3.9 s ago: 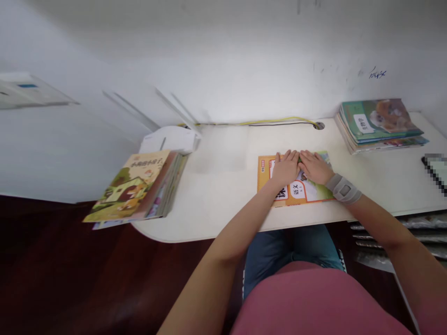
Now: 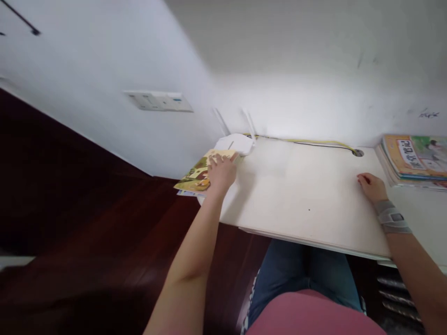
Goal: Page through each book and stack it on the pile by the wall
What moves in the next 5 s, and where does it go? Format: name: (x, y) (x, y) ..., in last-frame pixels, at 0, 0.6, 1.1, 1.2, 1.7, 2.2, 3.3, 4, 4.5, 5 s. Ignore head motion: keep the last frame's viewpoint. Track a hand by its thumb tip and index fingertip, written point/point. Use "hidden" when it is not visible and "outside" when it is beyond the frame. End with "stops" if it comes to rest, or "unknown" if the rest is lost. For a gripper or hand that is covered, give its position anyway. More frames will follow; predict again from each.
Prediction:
yellow storybook with a house on the cover: (205, 171) (205, 171) (205, 171) (205, 171) (205, 171) (205, 172) (300, 193) (300, 194) (316, 193) (316, 191)
clear plastic book cover: (269, 158) (269, 162) (310, 164) (320, 159) (311, 205) (320, 203) (320, 203) (320, 203) hidden hidden
left hand: (238, 165)/(231, 157) (281, 176)/(283, 174) (311, 174)/(313, 179) (312, 182)/(316, 185) (277, 217)/(278, 222) (234, 177)/(226, 167) (284, 190)/(287, 183) (285, 197)/(283, 191) (335, 219)/(346, 195) (336, 222)/(348, 212)
right hand: (360, 177)/(357, 178) (361, 177)/(357, 179) (312, 189)/(331, 167) (324, 190)/(338, 168) (349, 235)/(344, 217) (373, 216)/(373, 201) (350, 223)/(351, 209) (310, 231)/(310, 215) (338, 219)/(332, 203) (357, 224)/(352, 205)

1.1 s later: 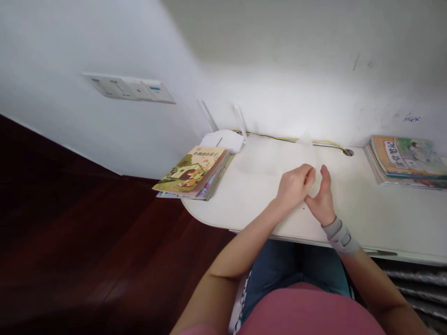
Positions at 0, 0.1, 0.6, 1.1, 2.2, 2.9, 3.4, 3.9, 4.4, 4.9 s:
yellow storybook with a house on the cover: (191, 170) (191, 170) (191, 170) (190, 172) (293, 193) (294, 194) (311, 192) stops
clear plastic book cover: (305, 163) (315, 158) (304, 204) (312, 202) (312, 202) (312, 202) hidden hidden hidden hidden
left hand: (307, 173)/(309, 179) (310, 181)/(313, 185) (270, 217)/(271, 222) (224, 176)/(215, 166) (278, 189)/(280, 182) (279, 196)/(276, 190) (330, 217)/(341, 193) (330, 220)/(340, 210) (319, 217)/(328, 202) (334, 224)/(343, 218)
right hand: (307, 189)/(326, 166) (319, 189)/(333, 168) (341, 232)/(336, 215) (363, 213)/(363, 199) (342, 220)/(343, 206) (304, 230)/(304, 214) (331, 217)/(325, 202) (348, 221)/(343, 203) (348, 222)/(340, 204) (346, 219)/(345, 199)

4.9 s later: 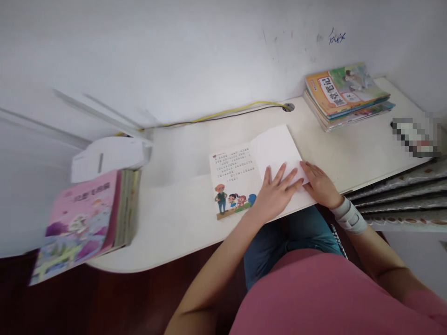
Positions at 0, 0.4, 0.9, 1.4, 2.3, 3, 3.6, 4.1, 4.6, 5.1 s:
yellow storybook with a house on the cover: (257, 173) (252, 176) (250, 179) (254, 178) (257, 181) (261, 175) (260, 175) (266, 173) (269, 172) (272, 172)
left hand: (293, 193)/(301, 182) (288, 202)/(289, 186) (297, 187)/(293, 168) (301, 183)/(297, 167) (306, 187)/(301, 170) (295, 189)/(291, 166) (292, 193)/(287, 168) (297, 190)/(289, 164) unknown
right hand: (305, 182)/(298, 163) (309, 175)/(302, 166) (306, 171)/(301, 162) (309, 170)/(302, 161) (305, 174)/(305, 162) (309, 177)/(308, 160) unknown

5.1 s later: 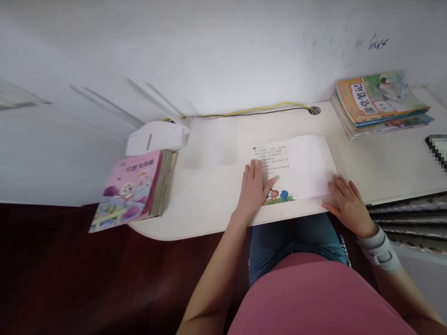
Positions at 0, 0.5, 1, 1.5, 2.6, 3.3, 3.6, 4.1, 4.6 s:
clear plastic book cover: (318, 167) (318, 167) (318, 169) (317, 168) (319, 169) (324, 168) (327, 167) (328, 169) (258, 167)
left hand: (274, 179)/(260, 161) (236, 161)/(246, 156) (259, 202)/(263, 189) (281, 184)/(268, 161) (258, 185)/(248, 168) (264, 188)/(256, 173) (265, 189)/(257, 172) (262, 185)/(256, 173) (260, 170)/(264, 164)
right hand: (322, 203)/(325, 183) (310, 202)/(311, 183) (315, 201)/(316, 184) (309, 199)/(309, 183) (293, 207)/(300, 183) (296, 204)/(304, 182) (299, 203)/(307, 181) stops

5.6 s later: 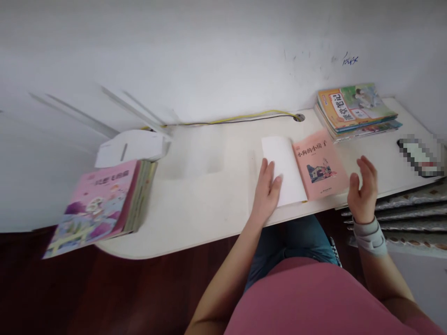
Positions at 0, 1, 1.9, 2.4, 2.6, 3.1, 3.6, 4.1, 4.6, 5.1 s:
yellow storybook with a house on the cover: (299, 171) (307, 173) (309, 171) (313, 172) (313, 172) (315, 176) (315, 175) (314, 175) stops
clear plastic book cover: (257, 172) (260, 175) (260, 172) (262, 170) (262, 169) (261, 173) (268, 189) (268, 191) (265, 187) (263, 188)
left hand: (278, 176)/(274, 161) (276, 188)/(275, 170) (279, 190)/(271, 172) (283, 192)/(273, 173) (284, 192)/(272, 172) (282, 186)/(272, 170) (277, 166)/(269, 153) (277, 165)/(269, 152) (262, 158)/(257, 149) (252, 176)/(261, 172)
right hand: (354, 179)/(357, 159) (278, 200)/(272, 175) (284, 189)/(281, 175) (284, 156)/(284, 146) (284, 157)/(285, 149) (284, 159)/(287, 152) (283, 161)/(286, 155) (281, 162)/(286, 157) (284, 158)/(279, 152) (284, 159)/(278, 153)

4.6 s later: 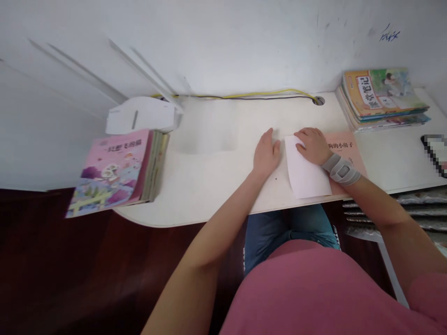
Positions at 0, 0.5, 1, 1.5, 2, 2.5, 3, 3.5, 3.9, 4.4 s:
yellow storybook with a house on the cover: (326, 164) (325, 165) (327, 168) (325, 168) (324, 166) (322, 165) (322, 166) (320, 167) stops
clear plastic book cover: (278, 171) (275, 171) (272, 172) (271, 173) (271, 172) (271, 172) (269, 168) (267, 166) stops
left hand: (277, 141)/(273, 131) (266, 158)/(274, 155) (263, 165)/(267, 159) (262, 166)/(272, 158) (270, 151)/(281, 140) (259, 155)/(265, 146) (265, 181)/(267, 169) (265, 183)/(267, 168) (266, 184)/(268, 169) (262, 182)/(262, 166)
right hand: (299, 143)/(295, 136) (299, 144)/(293, 137) (299, 145)/(293, 137) (296, 145)/(290, 138) (295, 144)/(289, 137) (295, 144)/(289, 139) (296, 147)/(293, 135) (301, 173)/(303, 151) (300, 179)/(300, 153) (298, 178)/(300, 152)

